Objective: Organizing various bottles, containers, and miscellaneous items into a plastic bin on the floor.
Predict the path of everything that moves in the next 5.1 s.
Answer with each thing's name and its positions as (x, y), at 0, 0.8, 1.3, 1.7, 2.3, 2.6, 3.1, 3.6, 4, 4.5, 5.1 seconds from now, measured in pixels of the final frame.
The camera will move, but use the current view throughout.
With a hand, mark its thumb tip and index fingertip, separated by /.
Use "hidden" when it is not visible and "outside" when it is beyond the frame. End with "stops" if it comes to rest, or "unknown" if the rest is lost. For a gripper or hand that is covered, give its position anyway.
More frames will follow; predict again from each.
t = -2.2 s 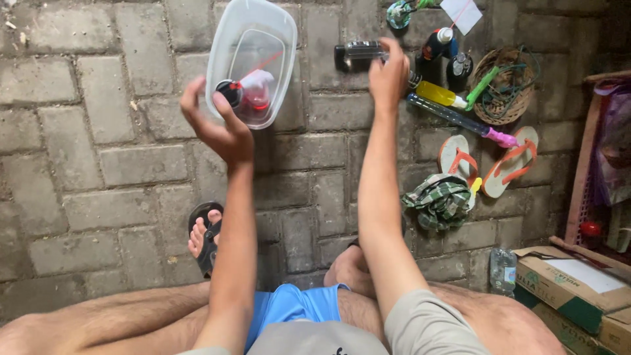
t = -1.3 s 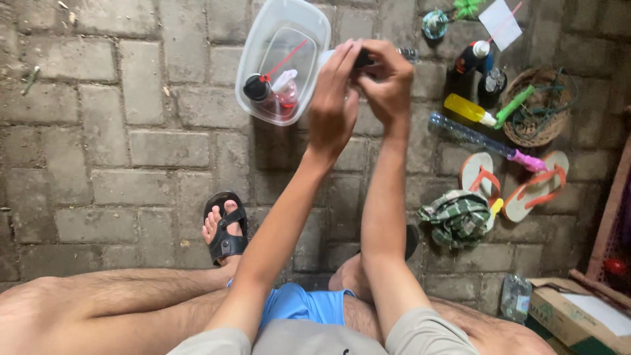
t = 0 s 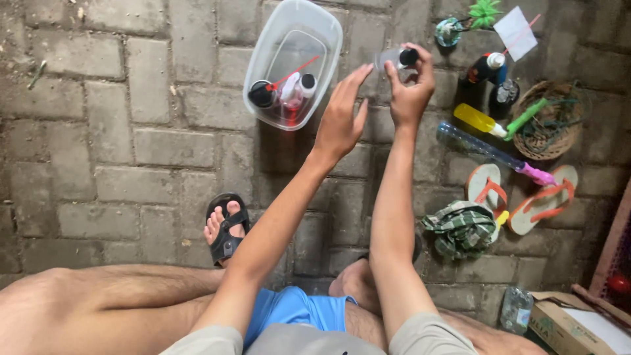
small clear bottle with black cap: (396, 59) (313, 74) (309, 88) (306, 91) (301, 95) stops
white-topped spray can with red straw: (486, 67) (486, 67) (486, 67) (505, 63) (427, 47) (294, 57) (271, 84) (268, 87) (268, 86) (263, 87) (269, 85)
small artificial palm plant in jar: (464, 24) (464, 24) (464, 24) (464, 24) (464, 24) (464, 24) (464, 24) (464, 24) (414, 29) (297, 68) (306, 70)
black-nozzled spray can with red straw: (262, 94) (274, 105) (261, 105) stops
left hand: (366, 105)/(368, 70) (288, 115)/(286, 92) (278, 134)/(278, 94) (389, 107)/(389, 80) (393, 90)/(400, 33) (288, 70)/(281, 24) (260, 66)/(258, 74) (261, 80)/(254, 59) (271, 82)/(269, 73) (262, 82)/(260, 77) (267, 77)/(267, 56)
right hand: (384, 66)/(405, 49) (315, 85)/(306, 70) (310, 111)/(305, 83) (486, 58)/(531, 51) (421, 45)/(446, 30) (281, 53)/(294, 26) (274, 67)/(279, 49) (440, 32)/(472, 22) (429, 31)/(421, 20) (302, 67)/(296, 57) (457, 95)/(471, 92)

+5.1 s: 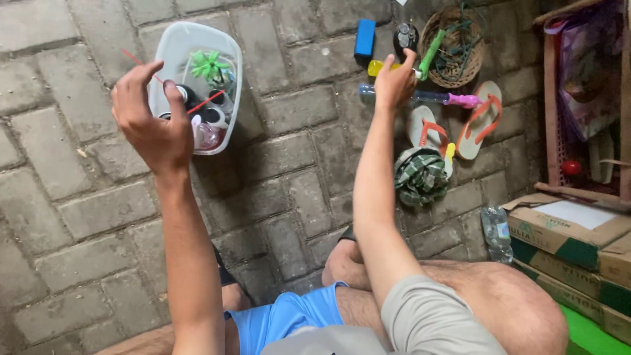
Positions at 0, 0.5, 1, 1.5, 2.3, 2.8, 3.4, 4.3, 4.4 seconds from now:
yellow bottle with white cap: (386, 69) (360, 81) (121, 78) (191, 82) (199, 91) stops
blue and black block: (365, 39) (365, 39) (365, 39) (365, 39) (307, 14) (200, 44) (201, 34) (198, 51) (198, 51)
left hand: (168, 87)/(159, 65) (287, 109)/(289, 80) (143, 79)/(123, 50) (168, 90)/(156, 69) (258, 97)/(254, 72) (161, 84)/(144, 62) (160, 91)/(143, 65) (353, 150)/(360, 130) (348, 149)/(355, 123)
right hand: (389, 54)/(402, 47) (374, 63)/(393, 62) (176, 56)/(176, 23) (199, 92)/(189, 66) (311, 29)/(318, 9) (195, 31)/(203, 19) (198, 19)/(217, 6) (391, 46)/(412, 16) (390, 48)/(407, 21)

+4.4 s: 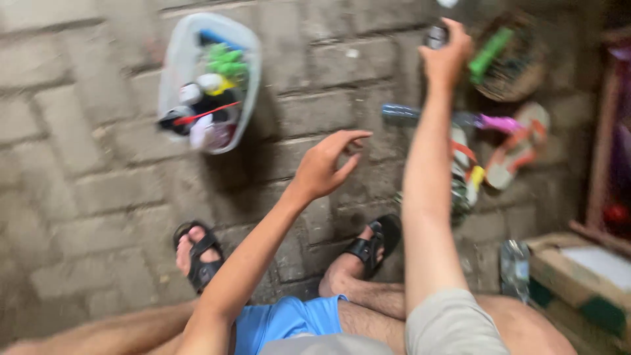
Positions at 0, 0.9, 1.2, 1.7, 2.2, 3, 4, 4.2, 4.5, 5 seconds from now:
white-topped spray can with red straw: (192, 96) (175, 89) (187, 99) (179, 100) stops
dark pump bottle: (437, 37) (105, 66) (179, 69) (199, 72) stops
blue bubble wand with pink handle: (454, 118) (454, 118) (454, 118) (454, 118) (447, 116) (240, 85) (154, 60) (147, 53) (140, 59) (152, 42)
green utility knife: (489, 54) (489, 54) (489, 54) (489, 54) (489, 54) (489, 54) (489, 54) (489, 54) (474, 55) (419, 29)
left hand: (355, 156)/(366, 131) (189, 79)/(187, 70) (195, 80)/(189, 83) (177, 84)/(172, 70) (353, 136)/(351, 108) (227, 57)/(188, 26) (157, 76)/(147, 70) (164, 68)/(150, 67) (167, 66)/(138, 64) (204, 77)/(194, 38)
right hand: (423, 49)/(445, 20) (187, 63)/(161, 32) (225, 82)/(214, 56) (214, 55)/(217, 25) (409, 100)/(422, 104) (252, 44)/(264, 2) (422, 40)/(432, 36) (493, 52)/(498, 60) (466, 62)/(484, 60) (425, 26)/(437, 9)

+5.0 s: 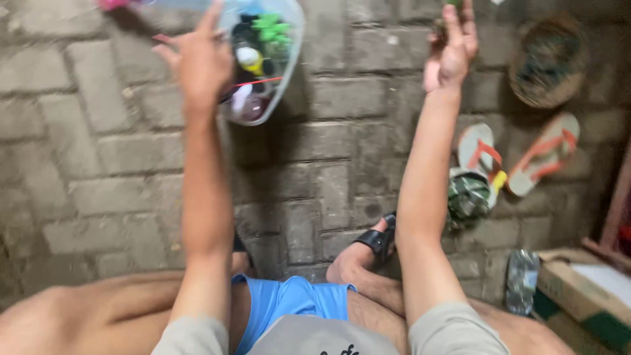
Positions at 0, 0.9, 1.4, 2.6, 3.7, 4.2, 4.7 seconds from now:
clear plastic bin: (258, 54) (258, 54) (258, 54) (258, 54) (258, 54) (258, 54) (223, 56)
blue bubble wand with pink handle: (173, 3) outside stops
green utility knife: (453, 5) (245, 54) stops
wicker basket with cords: (548, 62) (548, 62) (548, 62) (366, 31) (336, 39) stops
left hand: (222, 47)/(215, 4) (208, 60)/(196, 44) (311, 70)/(308, 50) (329, 106)/(327, 75) (366, 116)/(363, 86) (364, 70)/(354, 40) (152, 63)/(140, 64)
right hand: (450, 12)/outside (261, 66)/(267, 60) (302, 35)/(301, 32) (371, 62)/(358, 66) (350, 89)/(342, 96) (354, 90)/(351, 88) (275, 26)/outside

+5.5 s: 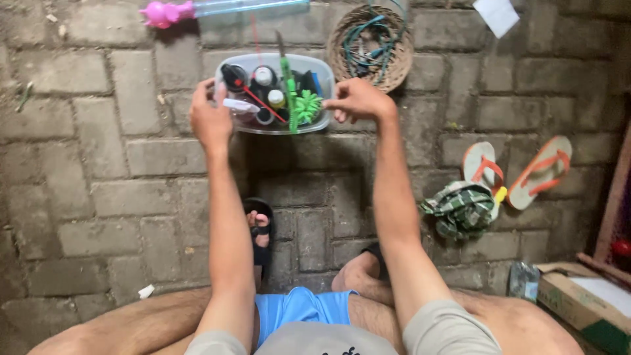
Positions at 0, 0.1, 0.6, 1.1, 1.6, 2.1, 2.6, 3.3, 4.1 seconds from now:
clear plastic bin: (274, 93) (273, 90) (275, 77) (528, 86) (623, 89) (537, 84) (537, 90) stops
green plaid cloth: (459, 209) (459, 209) (459, 209) (459, 209) (459, 209) (459, 209) (459, 209) outside outside
left hand: (222, 83)/(213, 79) (223, 87)/(213, 89) (219, 80)/(210, 84) (519, 2)/(487, 10) outside (550, 36)/(560, 27) (568, 197)/(567, 169) outside outside
right hand: (325, 104)/(338, 107) (322, 95)/(336, 96) (354, 81)/(359, 77) outside outside (550, 129)/(544, 136) (531, 201)/(528, 202) outside outside

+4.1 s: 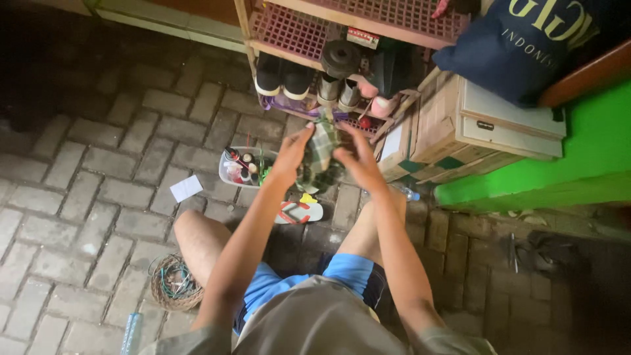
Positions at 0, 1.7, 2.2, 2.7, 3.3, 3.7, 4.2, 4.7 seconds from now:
green plaid cloth: (320, 155) (307, 168) (287, 200) (267, 205) (268, 202) (342, 102) (341, 149) (296, 195)
yellow-handled metal tool: hidden hidden (264, 99) (263, 148) (265, 143) stops
yellow and pink sponge: hidden outside hidden hidden hidden hidden hidden (308, 93)
left hand: (312, 126)/(321, 138) (299, 132)/(300, 133) (270, 167)/(270, 167) (244, 168)/(244, 169) (253, 159)/(255, 161) (332, 63)/(333, 60) (337, 105)/(336, 103) (278, 157)/(277, 157)
right hand: (337, 148)/(341, 127) outside (268, 117)/(269, 117) (263, 155)/(268, 154) (269, 130)/(273, 123) outside (468, 15)/(478, 6) (315, 90)/(322, 93)

